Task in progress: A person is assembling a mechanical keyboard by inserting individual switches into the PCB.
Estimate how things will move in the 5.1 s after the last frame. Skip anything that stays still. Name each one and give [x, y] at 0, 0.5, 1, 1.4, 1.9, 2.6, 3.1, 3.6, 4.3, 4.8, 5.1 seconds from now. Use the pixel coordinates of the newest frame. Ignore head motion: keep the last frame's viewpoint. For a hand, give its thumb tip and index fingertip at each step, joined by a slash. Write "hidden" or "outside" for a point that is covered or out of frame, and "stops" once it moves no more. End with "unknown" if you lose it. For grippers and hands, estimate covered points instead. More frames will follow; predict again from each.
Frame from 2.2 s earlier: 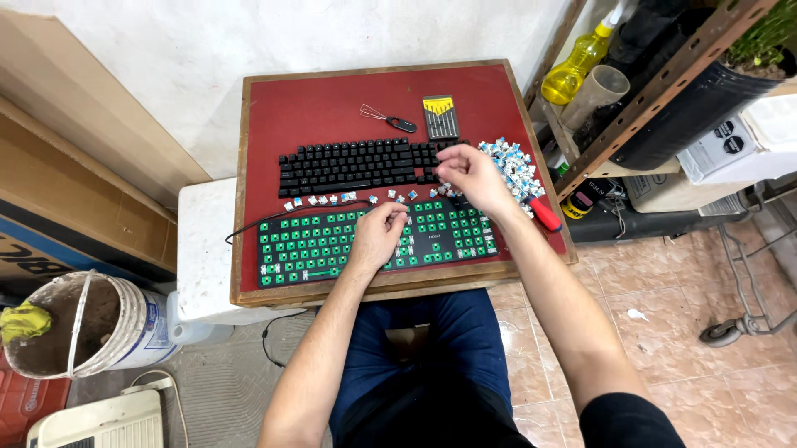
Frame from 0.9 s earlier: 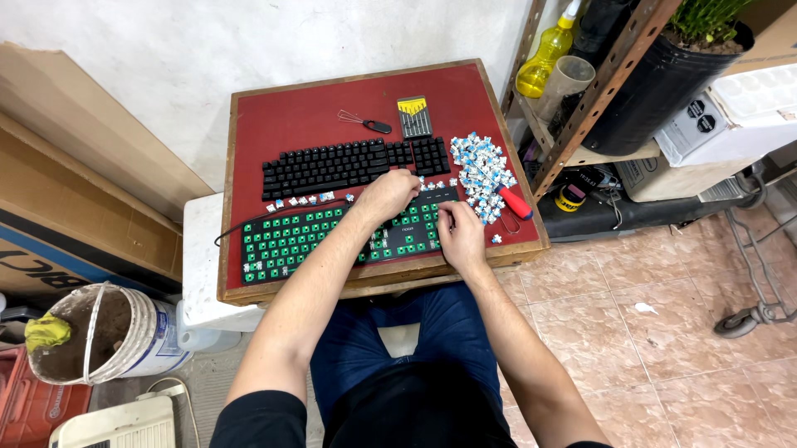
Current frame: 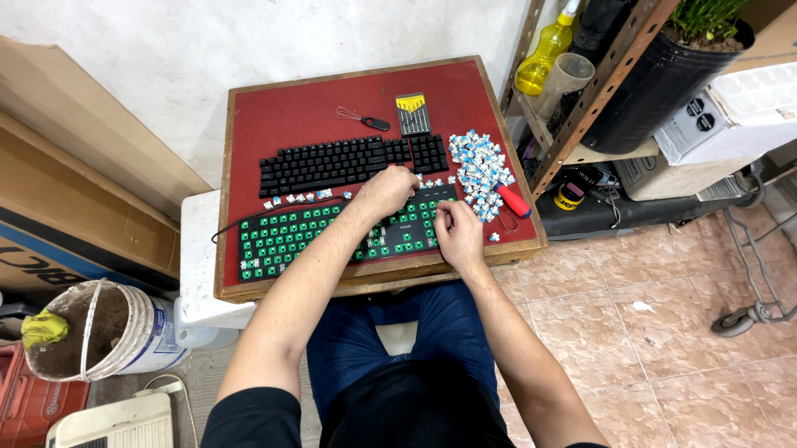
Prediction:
tiny screw: hidden hidden hidden hidden hidden [393, 151] [384, 192] [387, 194] hidden hidden hidden
left hand: [414, 195]/[416, 191] [400, 141]/[400, 139] [407, 124]/[404, 119] [406, 125]/[406, 119] [400, 116]/[401, 114] [391, 154]/[390, 155] [379, 199]/[376, 200] [380, 197]/[379, 199] [394, 169]/[392, 168] [408, 122]/[409, 123] [407, 123]/[405, 121]

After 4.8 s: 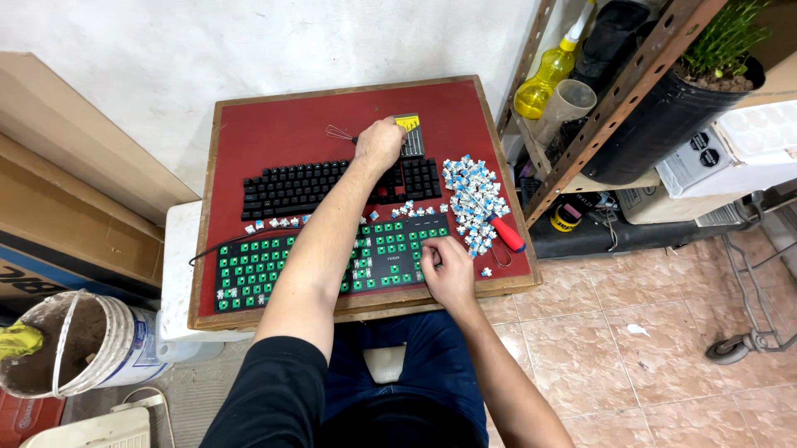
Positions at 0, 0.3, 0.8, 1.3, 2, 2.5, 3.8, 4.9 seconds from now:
tiny screw: hidden hidden hidden hidden hidden hidden [389, 156] [323, 233]
left hand: [402, 144]/[403, 144] [401, 144]/[399, 141] [399, 144]/[397, 137] [398, 140]/[393, 135] [400, 144]/[399, 142] [400, 142]/[396, 140] [385, 157]/[381, 155] [321, 236]/[320, 235]

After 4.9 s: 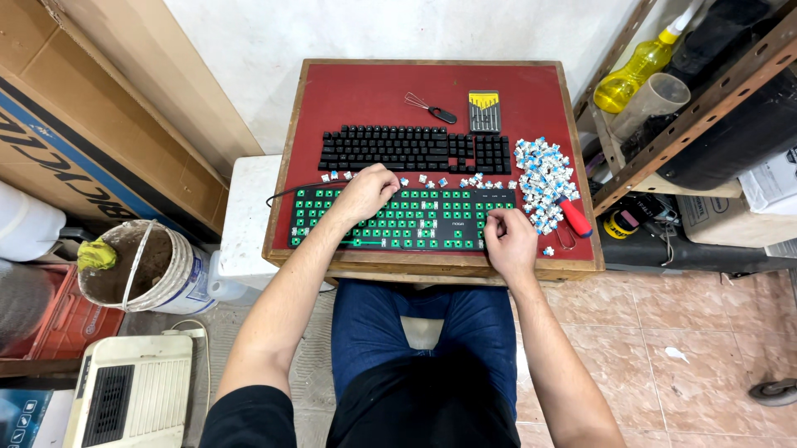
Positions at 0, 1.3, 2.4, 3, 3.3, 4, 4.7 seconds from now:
tiny screw: hidden hidden hidden hidden hidden [494, 107] [508, 185]
left hand: [394, 191]/[394, 190] [377, 210]/[376, 203] [369, 211]/[371, 205] stops
right hand: [492, 217]/[489, 214] [489, 208]/[487, 205] [492, 118]/[491, 115] [491, 117]/[492, 116] [493, 120]/[491, 118] [505, 108]/[500, 109] [514, 190]/[506, 182]

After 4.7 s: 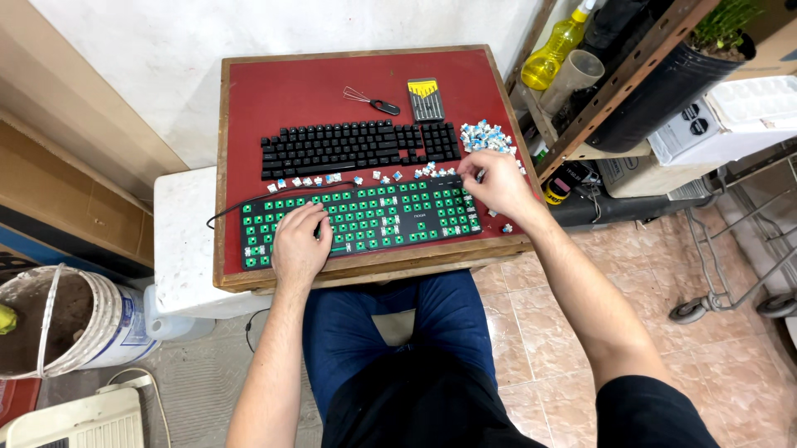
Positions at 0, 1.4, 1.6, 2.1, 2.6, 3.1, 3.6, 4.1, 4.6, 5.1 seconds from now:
tiny screw: [461, 173] [462, 199] [462, 200] hidden hidden hidden hidden hidden hidden hidden
tiny screw: hidden hidden hidden hidden hidden hidden hidden [428, 99] [437, 132] [470, 209]
right hand: [467, 177]/[459, 171] [467, 203]/[469, 202] [468, 204]/[468, 204] [469, 200]/[467, 203] [444, 160]/[443, 155] [432, 111]/[431, 109] [431, 106]/[433, 106] [431, 103]/[429, 101] [444, 133]/[439, 131] [474, 213]/[471, 211]

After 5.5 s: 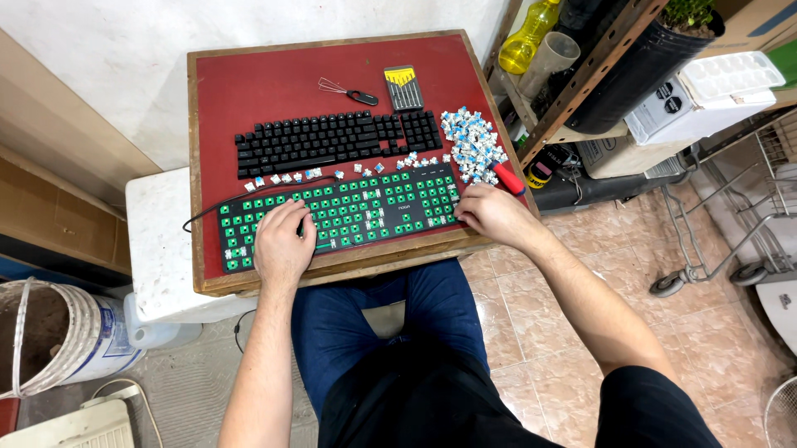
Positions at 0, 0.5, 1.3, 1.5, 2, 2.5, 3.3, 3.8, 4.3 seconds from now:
tiny screw: hidden hidden hidden hidden hidden hidden [372, 185] [364, 225] [297, 214]
left hand: [308, 216]/[309, 211] [307, 216]/[308, 212] [306, 216]/[307, 212] [304, 216]/[306, 211] [304, 219]/[306, 213] [305, 218]/[307, 212] [308, 212]/[312, 206] [361, 233]/[364, 222] [296, 216]/[299, 209]
right hand: [459, 218]/[462, 216] [463, 221]/[464, 222] [445, 196]/[443, 190] [424, 153]/[422, 147] [406, 99]/[405, 93] [406, 97]/[407, 96] [374, 187]/[370, 183] [367, 228]/[365, 216] [364, 191]/[362, 188]

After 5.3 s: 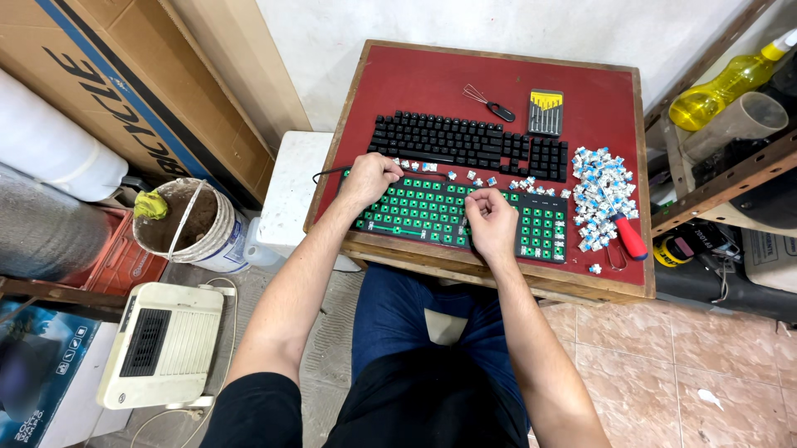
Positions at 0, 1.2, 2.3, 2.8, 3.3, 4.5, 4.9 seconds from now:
tiny screw: [400, 174] [355, 171] [356, 170] hidden hidden hidden hidden
left hand: [397, 177]/[402, 174] [352, 173]/[356, 167] [348, 172]/[356, 168] [429, 159]/[433, 155] [535, 122]/[534, 122] [477, 131]/[472, 129] [396, 173]/[393, 173]

